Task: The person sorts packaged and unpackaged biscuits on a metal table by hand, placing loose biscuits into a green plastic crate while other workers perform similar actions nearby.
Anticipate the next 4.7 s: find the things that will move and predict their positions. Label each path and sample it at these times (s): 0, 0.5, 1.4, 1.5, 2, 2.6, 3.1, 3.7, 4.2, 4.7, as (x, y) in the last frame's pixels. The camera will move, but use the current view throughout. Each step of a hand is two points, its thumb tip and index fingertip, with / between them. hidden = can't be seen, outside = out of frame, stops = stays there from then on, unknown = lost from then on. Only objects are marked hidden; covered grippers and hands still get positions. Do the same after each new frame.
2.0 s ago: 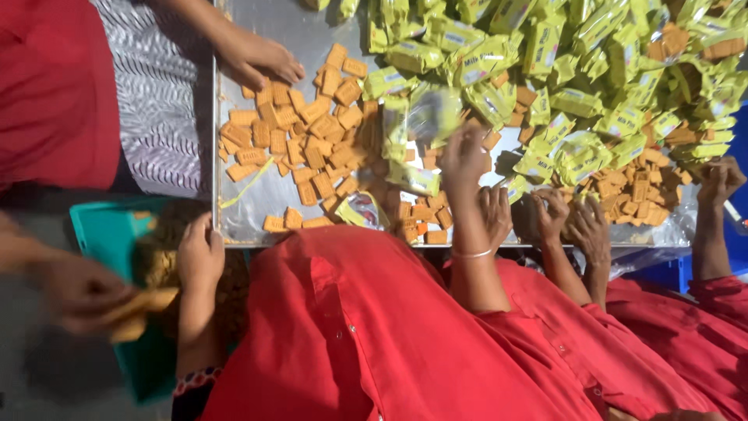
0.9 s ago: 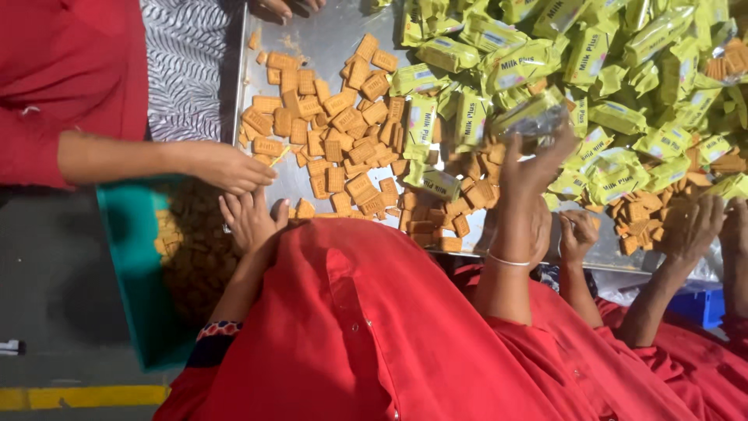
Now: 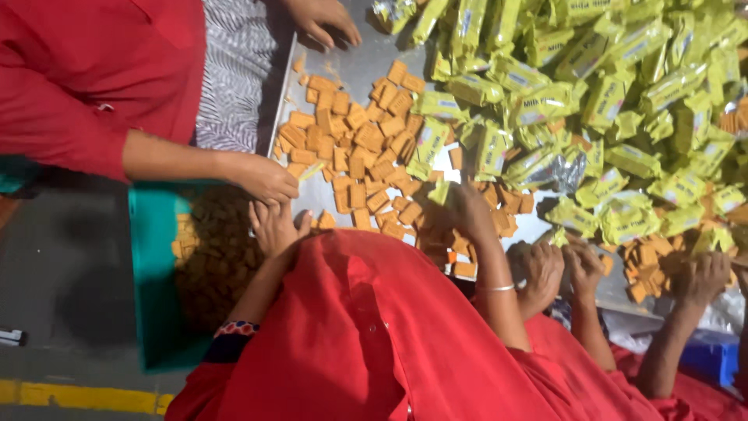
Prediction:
green Milk Plus packet: (427, 147) (427, 147) (490, 131) (488, 141) (482, 139) (494, 125) (482, 136) (449, 155) (448, 159) (577, 58)
green Milk Plus packet: (492, 152) (492, 152) (523, 132) (523, 135) (528, 128) (582, 93) hidden hidden hidden hidden
left hand: (310, 210)/(286, 187) (313, 204)/(287, 184) (314, 204)/(294, 174) (314, 208)/(295, 178) (314, 201)/(297, 176) (312, 204)/(294, 178) (312, 213)/(296, 187) (313, 212)/(296, 187) (313, 210)/(298, 186) (312, 204)/(297, 181)
right hand: (446, 204)/(449, 181) (568, 239)/(567, 232) (464, 150)/(512, 117) (459, 167)/(506, 125) (457, 151)/(492, 127) (523, 119)/(542, 97) (465, 146)/(496, 125) (434, 174)/(461, 146) (434, 181)/(461, 143) (536, 88)/(564, 60)

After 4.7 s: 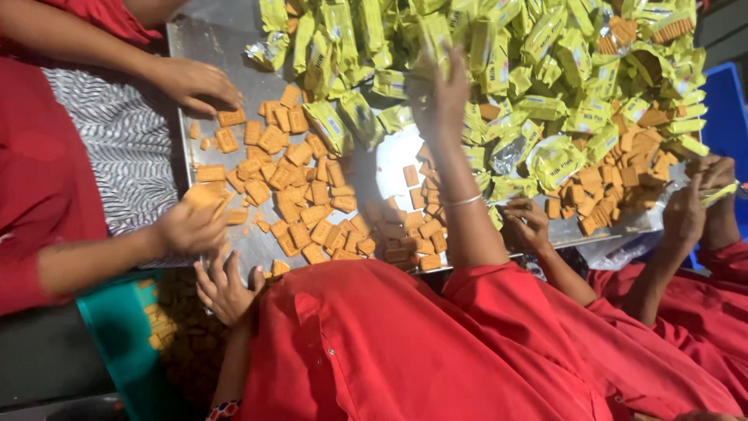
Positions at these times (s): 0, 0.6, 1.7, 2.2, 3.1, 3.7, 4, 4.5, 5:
green Milk Plus packet: (330, 126) (330, 126) (330, 126) (330, 126) (330, 126) (330, 126) (285, 102) (312, 152) (309, 158)
left hand: (258, 267)/(235, 253) (264, 259)/(241, 247) (283, 270)/(237, 243) (282, 271)/(232, 245) (277, 276)/(221, 252) (278, 275)/(226, 253) (279, 275)/(235, 260) (275, 279)/(224, 256) (275, 280)/(225, 257)
right hand: (412, 85)/(422, 53) (426, 181)/(448, 160) (321, 247)/(325, 186) (363, 177)/(390, 144) (301, 240)/(306, 187) (307, 222)/(306, 192) (284, 135)/(286, 106) (330, 197)/(328, 163) (318, 208)/(322, 166)

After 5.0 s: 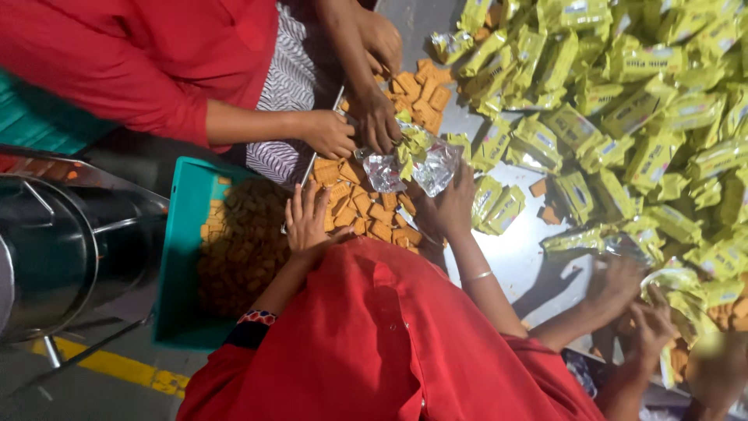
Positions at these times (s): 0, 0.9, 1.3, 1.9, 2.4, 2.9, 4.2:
green Milk Plus packet: (456, 147) (405, 187) (441, 213) (428, 212) (456, 187) (406, 215) (409, 212)
left hand: (354, 229)/(328, 186) (351, 229)/(327, 188) (352, 228)/(327, 186) (353, 228)/(329, 188) (354, 224)/(331, 185) (358, 224)/(333, 184) (402, 222)/(403, 186)
right hand: (421, 193)/(449, 161) (408, 202)/(419, 180) (442, 231)/(456, 213) (436, 211)/(446, 196) (455, 200)/(462, 187) (412, 232)/(404, 212) (410, 237)/(419, 207)

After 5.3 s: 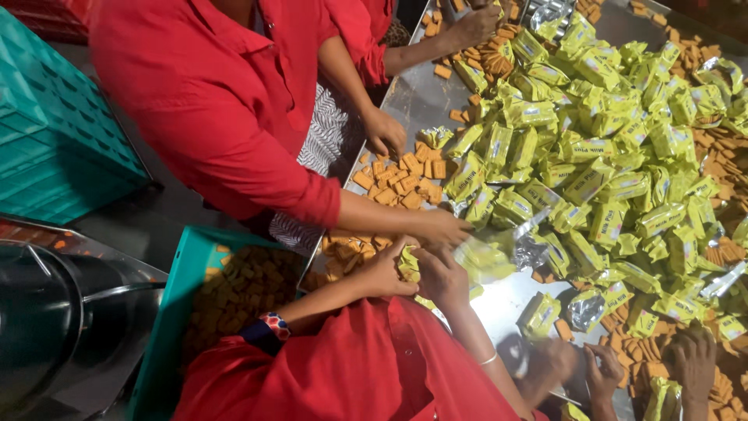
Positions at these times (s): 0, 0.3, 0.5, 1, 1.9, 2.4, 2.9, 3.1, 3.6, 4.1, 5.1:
green Milk Plus packet: (409, 263) (409, 264) (414, 264) (419, 260) (415, 258) (427, 259) (424, 260) (422, 260) hidden hidden hidden
left hand: (418, 287)/(419, 245) (417, 287)/(422, 241) (418, 291)/(418, 233) (412, 276)/(430, 248) (426, 272)/(433, 250) (430, 263)/(434, 248) (428, 261)/(440, 252) (420, 271)/(439, 251) (431, 275)/(440, 258) (418, 265)/(421, 253) (422, 277)/(420, 228)
right hand: (420, 267)/(415, 248) (423, 263)/(421, 252) (425, 263)/(426, 254) (428, 266)/(431, 268) (425, 272)/(424, 274) (443, 264)/(438, 258) (426, 270)/(424, 262) (432, 262)/(429, 255) (430, 266)/(427, 261) (435, 257)/(433, 243) (426, 263)/(436, 238)

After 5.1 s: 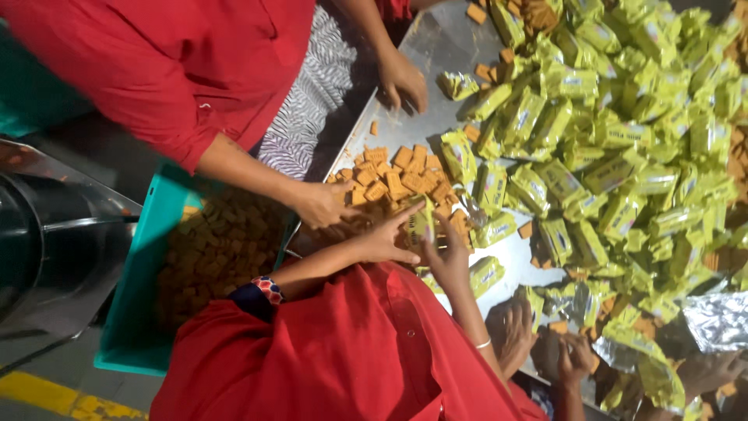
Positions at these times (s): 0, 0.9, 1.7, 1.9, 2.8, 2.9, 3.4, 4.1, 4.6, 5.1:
green Milk Plus packet: (421, 222) (404, 209) (404, 214) (408, 217) (414, 230) (414, 234) (422, 217) (433, 218) (423, 224) (417, 216)
left hand: (418, 255)/(424, 201) (405, 216)/(408, 210) (410, 219)/(413, 213) (412, 225)/(415, 215) (408, 243)/(414, 218) (407, 236)/(411, 226) (405, 209)/(413, 212) (425, 230)/(419, 226) (417, 219)/(412, 216) (411, 217)/(404, 217)
right hand: (423, 239)/(438, 213) (418, 243)/(416, 222) (426, 241)/(421, 221) (431, 240)/(424, 224) (415, 243)/(418, 234) (415, 243)/(418, 233) (453, 231)/(451, 232) (432, 232)/(440, 212) (431, 229)/(435, 209) (419, 228)/(415, 215)

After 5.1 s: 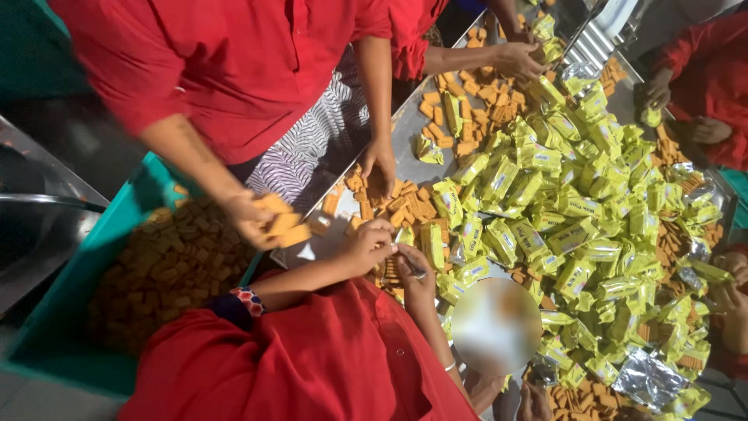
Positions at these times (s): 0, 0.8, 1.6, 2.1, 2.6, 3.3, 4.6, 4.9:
green Milk Plus packet: (400, 248) (397, 245) (396, 256) (402, 241) (413, 260) (411, 256) (411, 240) (427, 249)
stack of orange biscuits: hidden hidden (406, 261) (407, 265) (408, 270) (399, 270) (168, 187) (185, 182)
small silver cutter blade: (410, 264) (411, 266) (427, 264) (436, 263) (432, 270) (426, 278) hidden hidden
left hand: (395, 247)/(387, 247) (395, 245)/(390, 233) (380, 228)/(378, 229) (396, 243)/(396, 224) (407, 294)/(422, 247) (399, 288)/(420, 252) (193, 198)/(175, 181) (213, 189)/(211, 179)
right hand: (399, 259)/(398, 246) (399, 263)/(403, 245) (424, 254)/(410, 246) (421, 267)/(423, 251) (417, 267)/(416, 253) (420, 264)/(415, 247) (417, 245)/(418, 242) (434, 260)/(422, 255)

